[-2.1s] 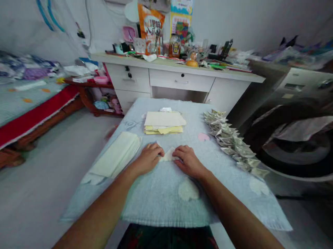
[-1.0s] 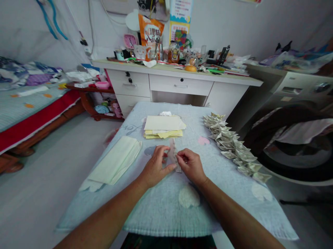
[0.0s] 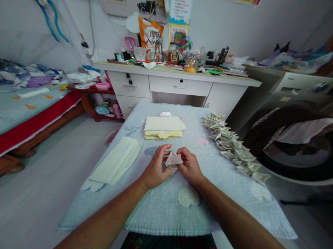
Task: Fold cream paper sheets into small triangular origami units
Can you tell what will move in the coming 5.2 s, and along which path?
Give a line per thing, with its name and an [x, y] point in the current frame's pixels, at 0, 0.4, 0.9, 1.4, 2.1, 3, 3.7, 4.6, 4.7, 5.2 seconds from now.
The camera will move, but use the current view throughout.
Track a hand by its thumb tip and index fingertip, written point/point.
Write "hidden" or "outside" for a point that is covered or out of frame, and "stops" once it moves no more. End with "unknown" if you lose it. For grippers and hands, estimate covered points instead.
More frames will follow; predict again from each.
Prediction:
small folded cream origami paper: [173, 160] [173, 159] [176, 161] [176, 168] [175, 165] [174, 159] [175, 158] stops
left hand: [169, 167]/[171, 146] [171, 163]/[174, 148] [170, 168]/[174, 150] [173, 156]/[175, 157] [170, 154]/[170, 159] [175, 160]/[173, 155] [172, 165]/[175, 160] [172, 166]/[173, 166] stops
right hand: [177, 162]/[176, 157] [178, 163]/[177, 153] [177, 161]/[176, 155] [173, 163]/[173, 159] [184, 157]/[177, 157] [177, 155]/[178, 159] [176, 158]/[178, 158] [174, 164]/[176, 155] stops

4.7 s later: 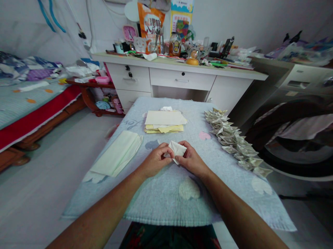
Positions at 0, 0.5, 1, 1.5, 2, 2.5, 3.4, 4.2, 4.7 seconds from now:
small folded cream origami paper: [177, 151] [178, 151] [173, 152] [173, 151] [176, 153] [171, 160] [169, 160] stops
left hand: [172, 160]/[173, 160] [173, 161]/[175, 160] [173, 157]/[174, 144] [172, 155]/[173, 144] [172, 151]/[175, 150] [172, 152]/[173, 151] [171, 153]/[171, 152] stops
right hand: [174, 158]/[177, 148] [174, 159]/[176, 146] [177, 153]/[178, 147] [183, 157]/[178, 142] [179, 152]/[179, 154] [173, 159]/[177, 153] [175, 155]/[176, 158] [177, 154]/[177, 154] [173, 157]/[174, 156]

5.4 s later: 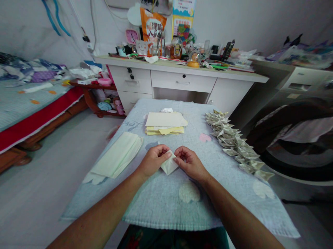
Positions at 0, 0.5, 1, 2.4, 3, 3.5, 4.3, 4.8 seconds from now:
left hand: [173, 154]/[171, 154] [172, 155]/[171, 155] [168, 159]/[170, 161] [172, 165]/[176, 157] [170, 165]/[177, 155] [170, 165]/[178, 159] [171, 166]/[176, 157] [170, 160]/[167, 155]
right hand: [173, 159]/[175, 157] [176, 156]/[177, 159] [182, 162]/[177, 160] [174, 164]/[173, 154] [183, 158]/[179, 155] [182, 158]/[177, 156] [182, 154]/[178, 147] [180, 155]/[179, 150]

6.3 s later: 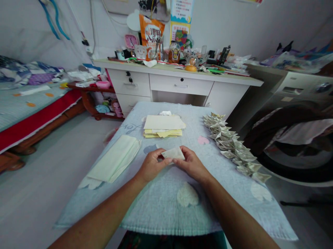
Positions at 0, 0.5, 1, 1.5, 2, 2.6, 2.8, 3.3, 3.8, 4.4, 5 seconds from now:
small folded cream origami paper: [173, 154] [172, 152] [171, 152] [171, 157] [171, 165] stops
left hand: [172, 159]/[170, 160] [173, 160]/[168, 152] [173, 160]/[171, 152] [171, 158]/[167, 143] [169, 167]/[176, 159] [170, 168]/[176, 158] [170, 169]/[176, 157] [171, 169]/[174, 156] [167, 176]/[171, 168] [168, 168]/[169, 170] [166, 166]/[166, 168]
right hand: [174, 161]/[174, 154] [175, 158]/[173, 157] [179, 153]/[181, 159] [178, 157]/[183, 162] [179, 163]/[182, 166] [177, 157]/[181, 153] [179, 160]/[182, 154] [178, 172]/[177, 167] [172, 171]/[172, 172] [176, 168]/[173, 167] [175, 166]/[176, 167]

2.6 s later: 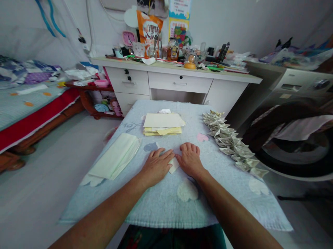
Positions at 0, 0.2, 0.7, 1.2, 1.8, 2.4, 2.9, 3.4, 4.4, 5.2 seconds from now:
left hand: [170, 165]/[175, 155] [170, 166]/[176, 155] [171, 166]/[173, 153] [167, 173]/[171, 165] [167, 165]/[169, 167] [166, 164]/[166, 165] [166, 161]/[164, 164] [167, 160]/[165, 163] [167, 160]/[170, 156] [170, 162]/[174, 163]
right hand: [176, 154]/[180, 150] [178, 158]/[181, 151] [177, 169]/[176, 164] [172, 168]/[172, 169] [175, 165]/[173, 164] [175, 163]/[175, 164] [178, 159]/[180, 161] [178, 158]/[181, 161] [177, 158]/[181, 161] [182, 159]/[183, 161]

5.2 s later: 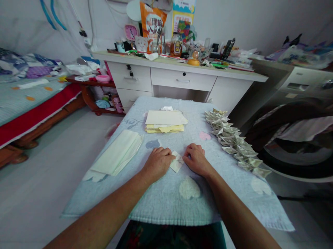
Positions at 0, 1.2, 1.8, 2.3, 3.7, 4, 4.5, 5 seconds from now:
small folded cream origami paper: [176, 162] [175, 162] [174, 162] [173, 162] [176, 162] [175, 162] [176, 158] [178, 147]
left hand: [172, 160]/[176, 161] [171, 160]/[174, 156] [167, 155]/[165, 156] [166, 160]/[164, 158] [169, 160]/[168, 154] [169, 160]/[170, 155] [173, 154]/[173, 154] [174, 151]/[171, 151]
right hand: [184, 157]/[185, 159] [177, 156]/[173, 151] [174, 158]/[172, 151] [174, 158]/[171, 150] [185, 158]/[185, 140] [177, 158]/[178, 151] [175, 157]/[176, 152] [177, 154]/[179, 148]

